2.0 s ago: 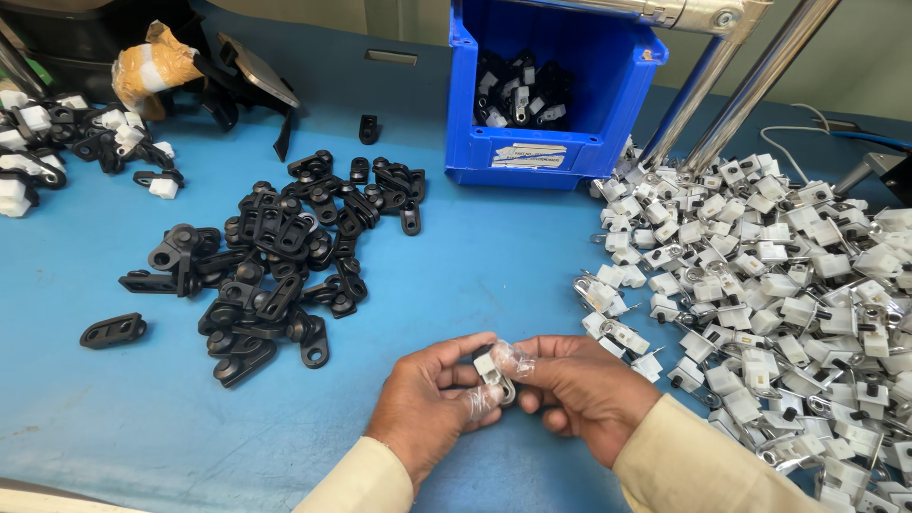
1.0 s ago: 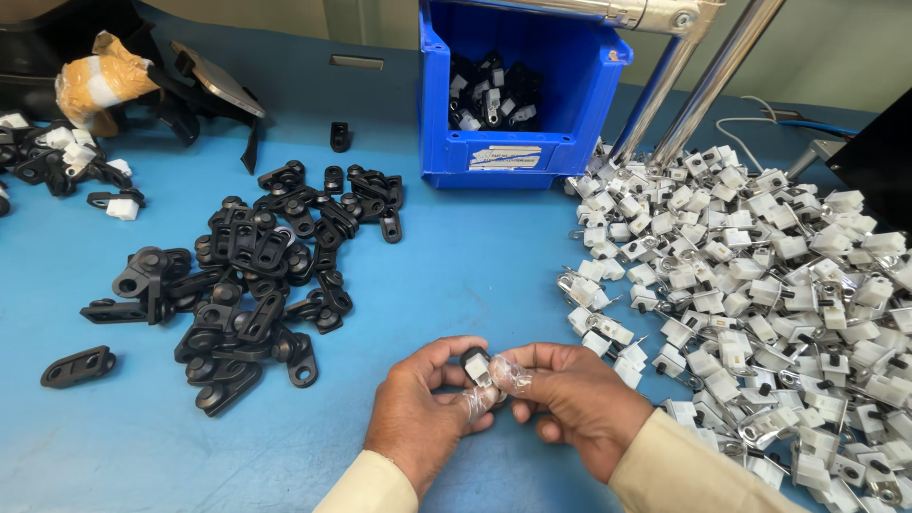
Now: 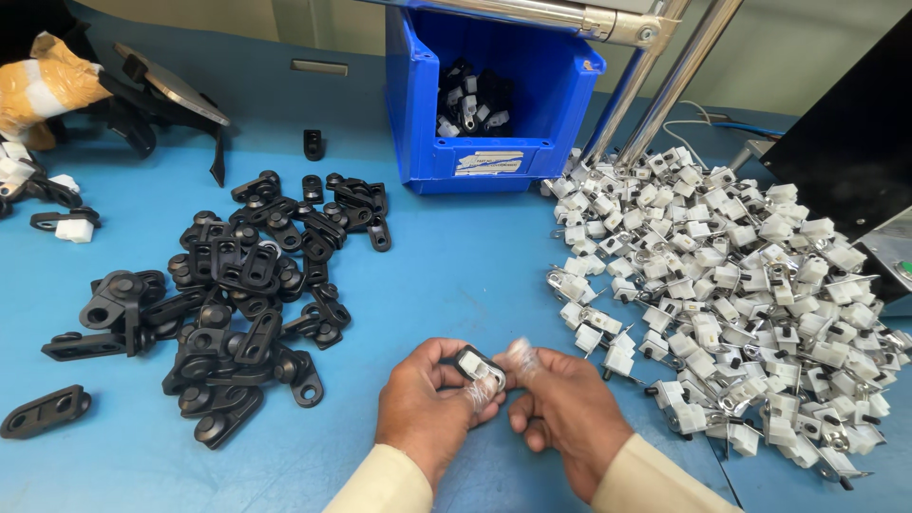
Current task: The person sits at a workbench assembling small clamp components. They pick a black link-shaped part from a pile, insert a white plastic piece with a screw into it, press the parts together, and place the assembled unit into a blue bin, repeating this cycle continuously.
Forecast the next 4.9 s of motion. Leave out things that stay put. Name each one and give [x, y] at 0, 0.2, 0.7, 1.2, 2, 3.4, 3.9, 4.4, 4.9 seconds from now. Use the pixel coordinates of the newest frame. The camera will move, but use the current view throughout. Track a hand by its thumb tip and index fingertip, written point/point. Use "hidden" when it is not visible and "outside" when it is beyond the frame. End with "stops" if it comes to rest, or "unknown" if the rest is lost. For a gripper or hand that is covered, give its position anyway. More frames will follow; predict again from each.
black link clamp with white insert: [480, 370] [475, 370] [468, 367] [491, 373] [501, 371] [512, 351] [498, 336] stops
left hand: [494, 376]/[479, 355] [488, 375]/[472, 355] [479, 371]/[460, 358] [483, 364]/[478, 366] [508, 368]/[497, 372] [519, 347]/[510, 358] [502, 332]/[497, 345] stops
right hand: [512, 356]/[501, 380] [496, 364]/[488, 382] [497, 357]/[486, 379] [498, 356]/[496, 368] [523, 328]/[516, 358] [531, 334]/[519, 348] [524, 336]/[505, 342] [515, 348]/[507, 359] [526, 398]/[505, 349]

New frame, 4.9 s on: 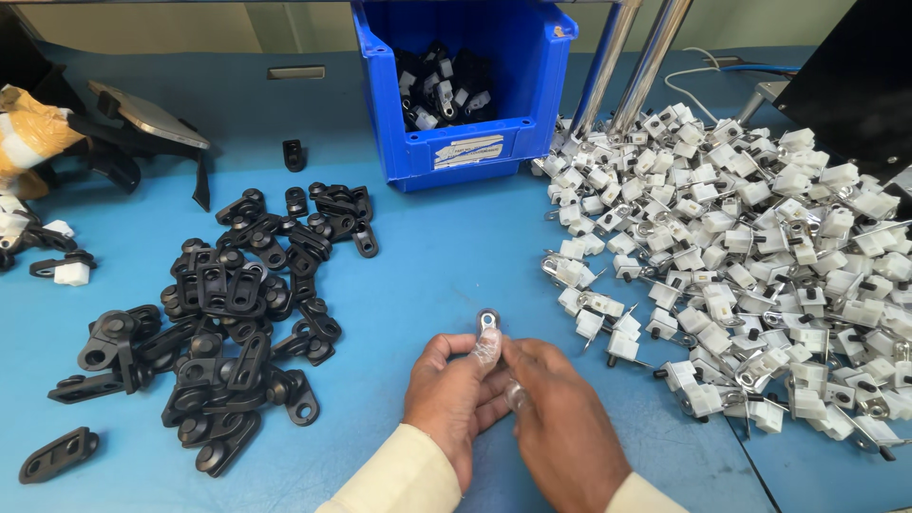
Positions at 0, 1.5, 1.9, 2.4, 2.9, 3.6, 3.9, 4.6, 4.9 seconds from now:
black link clamp with white insert: [487, 331] [461, 134] hidden hidden hidden hidden hidden hidden hidden
black link-shaped part: [366, 242] [366, 242] [368, 240] [405, 278] [430, 320] [430, 333] [441, 358] [453, 356] [453, 350]
white plastic piece with screw: hidden hidden hidden [537, 381] [537, 381] [525, 378] [481, 350] [495, 347] [471, 345]
left hand: [490, 328]/[487, 345] [445, 376]/[444, 369] [375, 258]/[361, 226] [422, 295]/[418, 270] [421, 331]/[427, 310] [424, 344]/[423, 328] [432, 351]/[418, 338] [441, 348]/[422, 351] [440, 343]/[422, 345]
right hand: [524, 397]/[499, 347] [547, 167]/[534, 171] [644, 300]/[641, 282] [616, 333]/[608, 312] [559, 385]/[543, 345] [516, 388]/[524, 354] [486, 342]/[479, 303] [499, 349]/[503, 322] [479, 348]/[477, 331]

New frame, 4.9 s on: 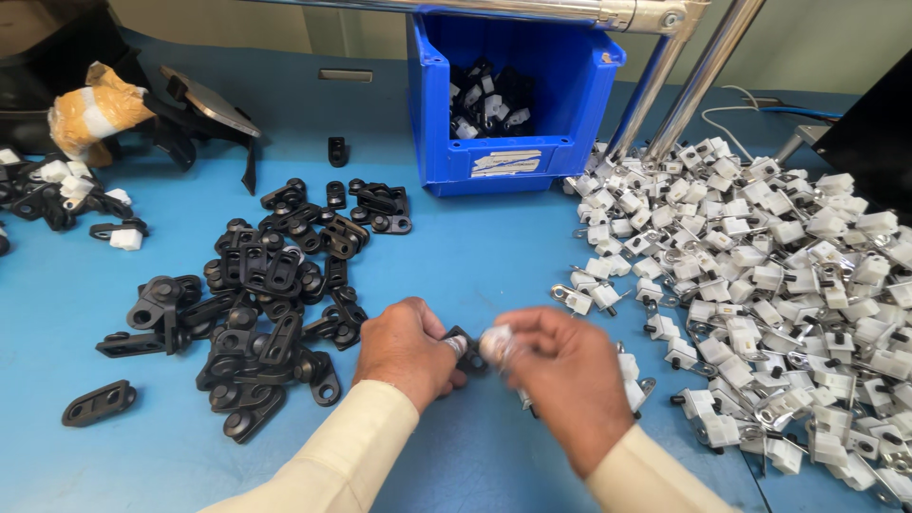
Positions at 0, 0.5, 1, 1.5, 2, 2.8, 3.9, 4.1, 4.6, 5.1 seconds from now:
black link-shaped part: [467, 353] [447, 363] [456, 372] [458, 381] [459, 383] [461, 375] [457, 360] [460, 361] [450, 360] [466, 355]
white plastic piece with screw: [496, 343] [485, 373] [488, 344] [456, 358] [451, 364] [463, 347] [458, 341] [462, 343] [456, 351] [454, 343]
left hand: [458, 343]/[440, 343] [437, 349]/[419, 352] [445, 356]/[427, 362] [435, 371]/[433, 376] [439, 347]/[442, 364] [461, 362]/[442, 388] [462, 364]/[447, 333] [466, 362]/[452, 336] [475, 372]/[454, 336] [467, 372]/[465, 328]
right hand: [497, 352]/[496, 336] [491, 381]/[503, 339] [493, 350]/[498, 325] [474, 371]/[470, 336] [468, 372]/[457, 345] [468, 354]/[456, 335] [477, 349]/[465, 323] [478, 349]/[470, 327] [465, 340]/[463, 343] [477, 346]/[478, 361]

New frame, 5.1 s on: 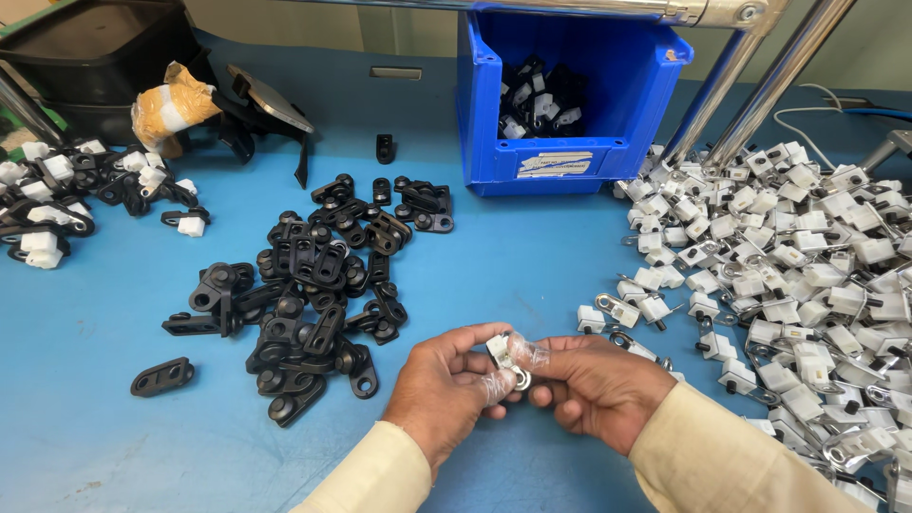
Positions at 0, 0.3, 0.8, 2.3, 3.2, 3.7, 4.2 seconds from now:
black link-shaped part: [509, 362] [506, 362] [502, 354] [523, 362] [513, 349] [514, 346] [519, 345]
white plastic piece with screw: [500, 349] [502, 353] [501, 350] [520, 364] [513, 351] stops
left hand: [509, 379]/[508, 333] [502, 381]/[499, 339] [510, 372]/[500, 336] [517, 365]/[514, 366] [513, 349]/[513, 360] [513, 349]/[513, 358] [518, 351]/[516, 352]
right hand: [520, 353]/[520, 368] [526, 357]/[516, 358] [525, 362]/[518, 369] [549, 337]/[534, 341] [535, 332]/[527, 341] [538, 337]/[527, 345] [543, 347]/[525, 357]

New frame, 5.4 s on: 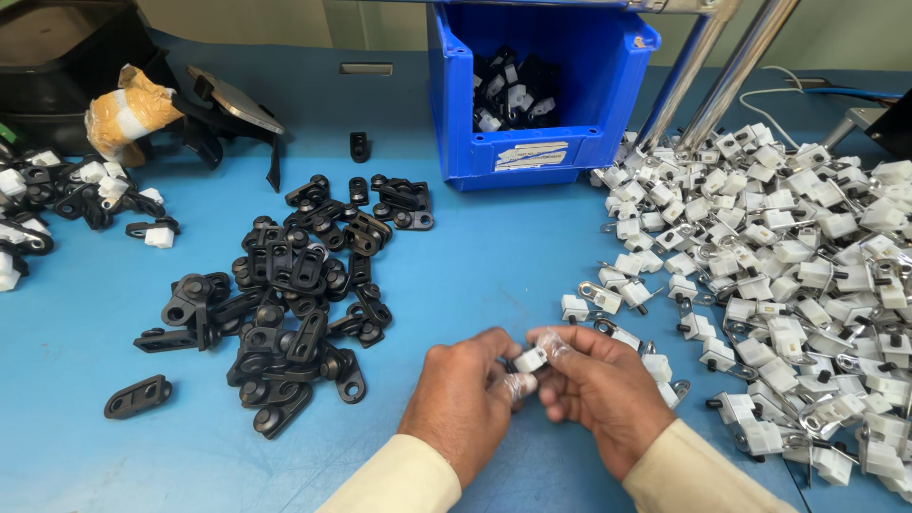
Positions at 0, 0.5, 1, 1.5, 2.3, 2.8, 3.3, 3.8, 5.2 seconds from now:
black link-shaped part: [524, 365] [539, 103] hidden hidden hidden hidden hidden hidden hidden
white plastic piece with screw: [532, 361] [546, 95] hidden hidden hidden hidden hidden hidden hidden
black link-shaped part: hidden hidden hidden [438, 326] [463, 333] [520, 367] [511, 365] [531, 378] hidden
white plastic piece with screw: [574, 308] [574, 308] [571, 334] [572, 345] [545, 362] [528, 351] [522, 360] [522, 354] [520, 367]
left hand: [508, 382]/[515, 364] [436, 348]/[436, 330] [374, 297]/[360, 278] [408, 302]/[416, 273] [455, 324]/[446, 316] [498, 365]/[493, 363] [491, 357]/[496, 374] [502, 346]/[502, 360] [490, 358]/[495, 377]
right hand: [552, 349]/[531, 345] [607, 229]/[591, 208] [568, 348]/[569, 313] [575, 358]/[561, 321] [547, 369]/[553, 333] [528, 365]/[535, 326] [532, 376]/[525, 343] [527, 362]/[519, 332] [541, 373]/[517, 346]

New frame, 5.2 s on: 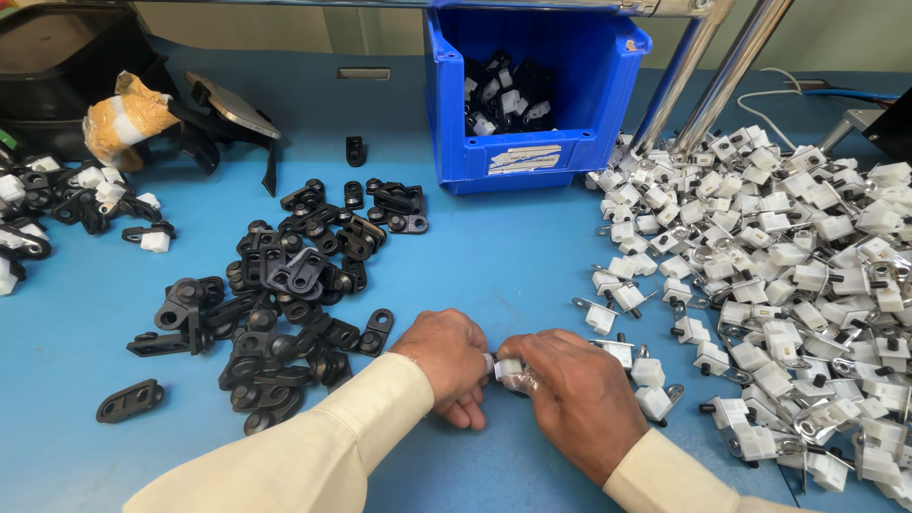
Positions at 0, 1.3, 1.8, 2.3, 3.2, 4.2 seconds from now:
black link-shaped part: hidden [509, 378] [501, 347] [504, 353] [505, 368] [501, 362]
white plastic piece with screw: [509, 370] [507, 347] [512, 341] [515, 346] [502, 363] [501, 361]
left hand: [480, 361]/[485, 380] [484, 356]/[496, 370] [511, 363]/[501, 323] [521, 381]/[502, 324] [509, 386]/[498, 348] [510, 378]/[501, 359]
right hand: [530, 376]/[506, 349] [516, 353]/[501, 327] [522, 349]/[507, 319] [515, 338]/[515, 334] [521, 351]/[514, 365] [534, 368]/[524, 383]

